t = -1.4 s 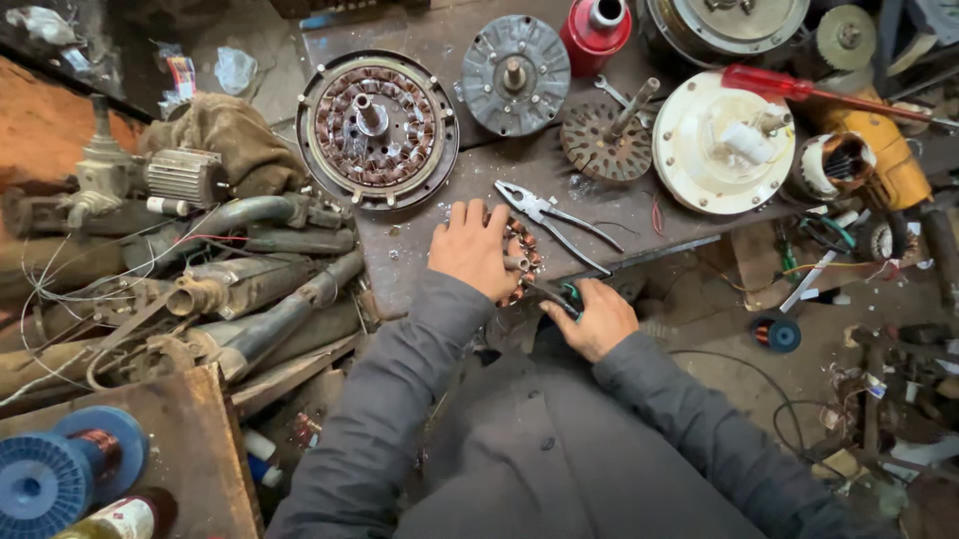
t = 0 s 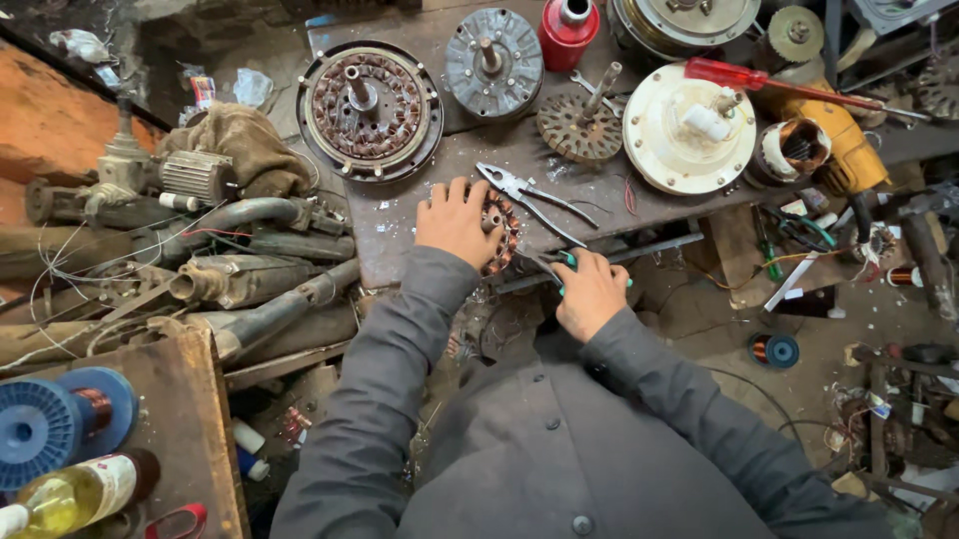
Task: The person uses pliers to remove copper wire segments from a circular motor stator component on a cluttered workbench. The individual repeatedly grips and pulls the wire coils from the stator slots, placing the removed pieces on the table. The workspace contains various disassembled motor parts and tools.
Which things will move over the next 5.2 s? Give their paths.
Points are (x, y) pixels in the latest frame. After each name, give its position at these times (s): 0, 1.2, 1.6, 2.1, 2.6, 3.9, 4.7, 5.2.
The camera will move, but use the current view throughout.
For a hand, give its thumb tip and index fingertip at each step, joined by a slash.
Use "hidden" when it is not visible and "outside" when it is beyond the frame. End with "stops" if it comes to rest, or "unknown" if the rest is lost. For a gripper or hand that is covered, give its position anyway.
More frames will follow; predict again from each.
small copper-wound stator: (484, 229) (489, 219) (488, 217) (481, 205) (483, 217) (486, 211) (480, 213) (479, 217)
green-handled cutting pliers: (556, 268) (540, 262) (537, 264) (544, 297) (555, 261) (533, 269) (556, 296) (550, 277)
left hand: (498, 227)/(483, 183) (496, 215)/(498, 181) (494, 208)/(493, 174) (491, 193)/(478, 157) (495, 207)/(476, 173) (488, 210)/(481, 171) (503, 203)/(458, 170) (494, 214)/(480, 173)
right hand: (567, 297)/(552, 264) (538, 276)/(561, 257) (533, 280)/(546, 267) (556, 310)/(562, 289) (569, 294)/(556, 261) (526, 277)/(545, 260) (562, 314)/(572, 293) (561, 304)/(549, 268)

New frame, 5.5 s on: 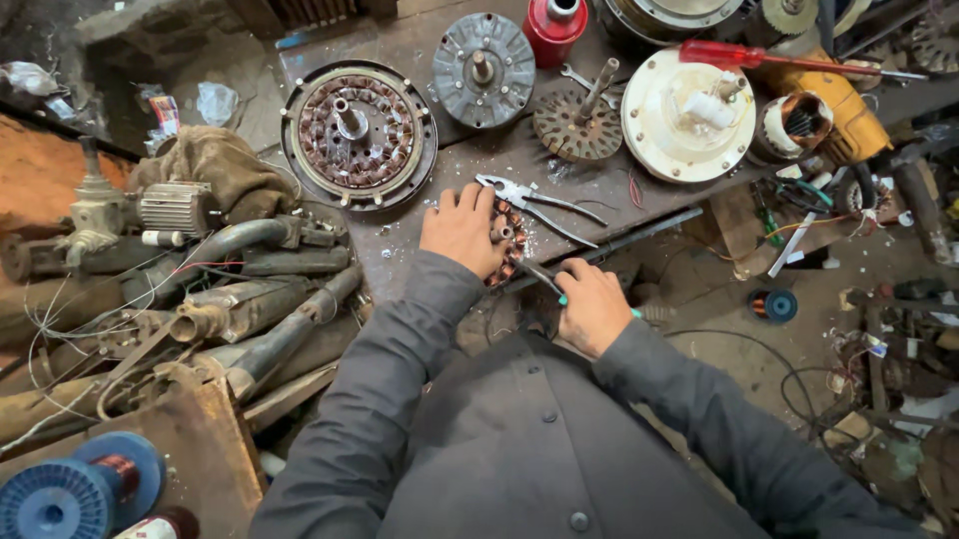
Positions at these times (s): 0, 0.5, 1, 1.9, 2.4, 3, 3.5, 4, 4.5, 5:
small copper-wound stator: (489, 241) (489, 238) (491, 221) (493, 236) (494, 235) (499, 235) (492, 224) stops
green-handled cutting pliers: (553, 283) (547, 286) (553, 280) (573, 275) (556, 283) (550, 278) (551, 282) (569, 287) (637, 277) (648, 294)
left hand: (503, 240)/(487, 197) (499, 229)/(493, 186) (501, 226)/(495, 179) (501, 217)/(480, 187) (506, 239)/(498, 199) (503, 235)/(493, 194) (500, 217)/(490, 177) (496, 210)/(472, 177) (587, 294)/(572, 248) (576, 316)/(583, 350)
right hand: (567, 310)/(556, 284) (556, 308)/(552, 284) (546, 284)/(557, 270) (589, 306)/(578, 274) (569, 305)/(560, 280) (564, 301)/(556, 279) (540, 282)/(552, 267) (559, 295)/(564, 279) (653, 262)/(629, 244) (681, 295)/(628, 293)

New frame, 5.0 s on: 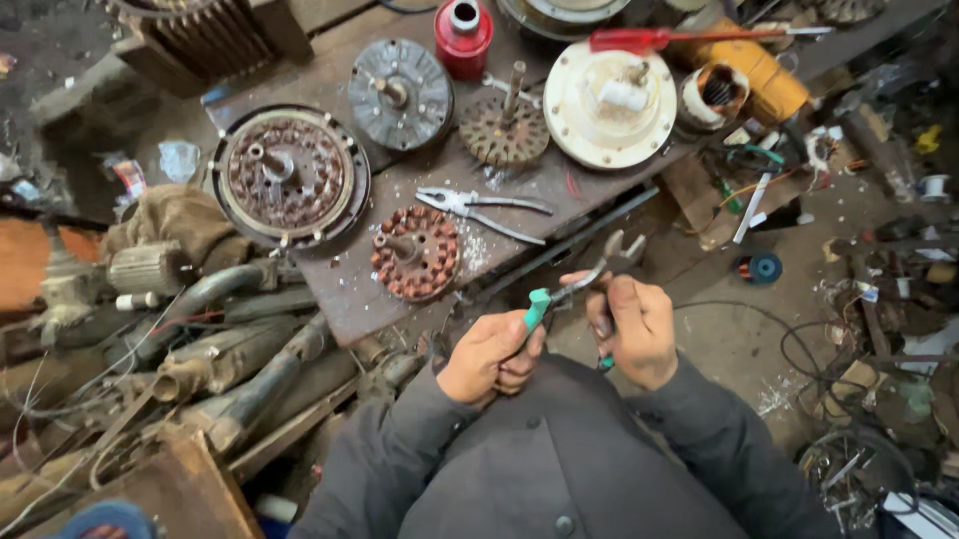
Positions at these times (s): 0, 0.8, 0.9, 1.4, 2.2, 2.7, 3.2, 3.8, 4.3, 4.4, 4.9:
small copper-wound stator: (414, 253) (414, 253) (414, 253) (420, 257) (425, 264) (426, 263) (429, 260) (428, 241) (430, 234) (435, 241) (424, 253)
green-handled cutting pliers: (586, 284) (689, 203) (607, 196) (642, 195) (529, 294) (516, 283) (500, 285) (495, 272) (503, 281) (506, 284) (521, 297)
left hand: (520, 318)/(532, 350) (379, 274)/(352, 253) (377, 269)/(341, 253) (420, 240)/(397, 211) (434, 254)/(428, 237) (437, 255)/(431, 237) (449, 263)/(442, 237) (447, 250)/(438, 224) (442, 250)/(438, 219) (437, 240)/(441, 214) (426, 242)/(408, 206)
right hand: (615, 281)/(571, 286) (651, 215)/(632, 209) (617, 215)/(609, 217) (654, 203)/(640, 216) (541, 323)/(524, 304) (531, 320)/(515, 286) (516, 309)/(505, 284) (504, 292)/(506, 271) (494, 288)/(507, 272) (499, 295)/(511, 279) (538, 311)/(538, 296)

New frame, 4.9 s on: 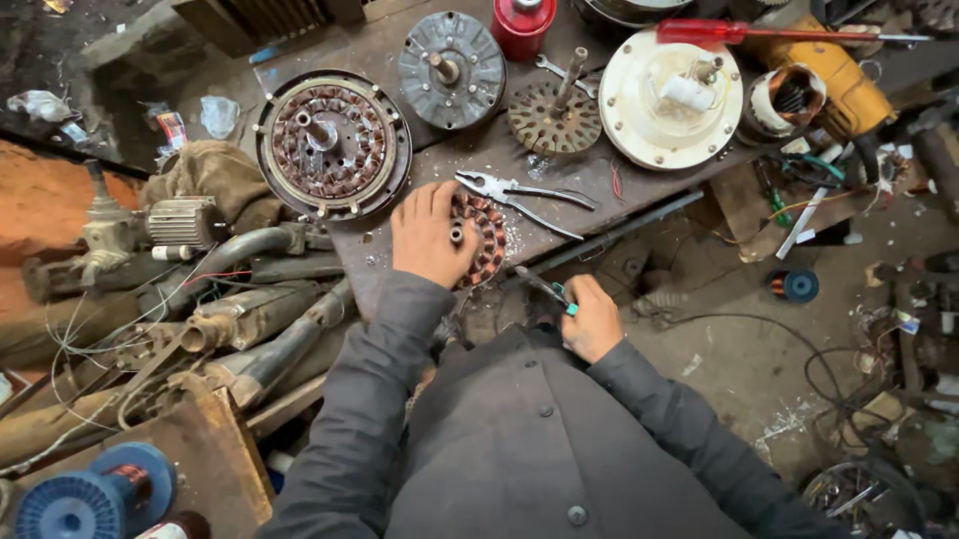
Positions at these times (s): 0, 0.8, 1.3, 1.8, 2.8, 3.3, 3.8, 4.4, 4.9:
small copper-wound stator: (466, 240) (479, 247) (476, 239) (476, 227) (466, 241) (483, 250) (484, 233) (476, 223) (478, 242)
green-handled cutting pliers: (553, 292) (546, 273) (528, 277) (537, 272) (567, 273) (551, 282) (542, 275) (544, 275) (552, 286)
left hand: (468, 228)/(454, 190) (493, 244)/(490, 196) (488, 239)/(495, 200) (494, 244)/(493, 192) (466, 221)/(464, 187) (487, 242)/(494, 204) (496, 249)/(499, 201) (495, 240)/(494, 188) (482, 224)/(473, 191)
right hand: (569, 308)/(570, 293) (559, 288)/(550, 267) (551, 298)/(549, 281) (529, 280)/(542, 260) (578, 293)/(567, 268) (567, 297)/(559, 277) (549, 300)/(551, 279) (538, 281)/(552, 262) (549, 296)/(562, 281)

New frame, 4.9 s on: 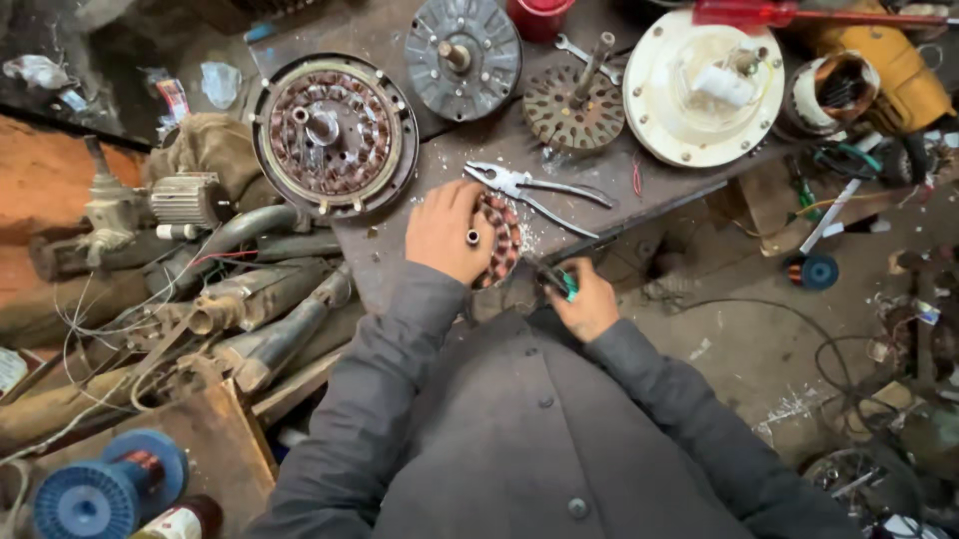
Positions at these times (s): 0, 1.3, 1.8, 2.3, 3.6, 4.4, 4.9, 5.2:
small copper-wound stator: (481, 240) (486, 232) (487, 216) (485, 231) (487, 231) (486, 243) (482, 233) (477, 226)
green-handled cutting pliers: (557, 279) (542, 261) (551, 261) (555, 265) (551, 272) (551, 275) (572, 271) (569, 256)
left hand: (486, 220)/(478, 184) (498, 239)/(499, 195) (494, 236)/(499, 182) (497, 236)/(495, 181) (496, 226)/(489, 180) (495, 222)/(481, 181) (489, 215)/(466, 184) (484, 216)/(464, 195)
right hand: (554, 290)/(567, 274) (556, 288)/(556, 270) (542, 269)/(560, 244) (557, 277)/(569, 259) (550, 282)/(562, 264) (541, 266)/(552, 256) (581, 290)/(570, 263) (552, 281)/(553, 264)

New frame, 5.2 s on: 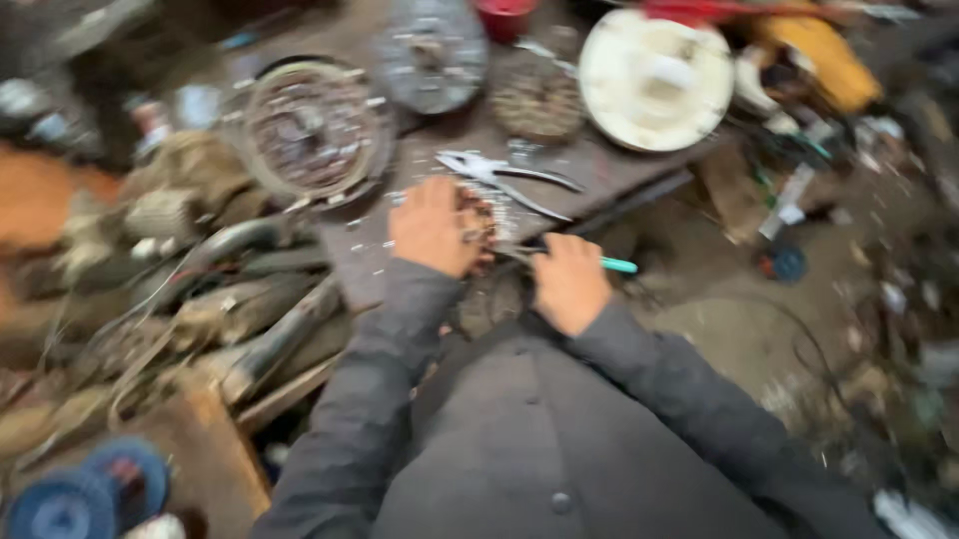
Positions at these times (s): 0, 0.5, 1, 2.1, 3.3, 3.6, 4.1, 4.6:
small copper-wound stator: (460, 229) (463, 231) (474, 240) (470, 252) (476, 245) (475, 238) (459, 232) (435, 250)
green-handled cutting pliers: (551, 256) (530, 263) (530, 280) (557, 278) (547, 288) (540, 279) (544, 270) (602, 284)
left hand: (466, 219)/(446, 199) (469, 209)/(463, 179) (479, 234)/(469, 192) (477, 238)/(453, 206) (480, 235)/(464, 206) (481, 236)/(464, 203) (452, 214)/(438, 191) (516, 310)/(493, 270)
right hand: (536, 281)/(537, 264) (527, 289)/(530, 271) (523, 285)/(542, 267) (581, 310)/(556, 271) (535, 292)/(566, 261) (531, 285)/(550, 268) (540, 289)/(551, 278) (600, 268)/(587, 255)

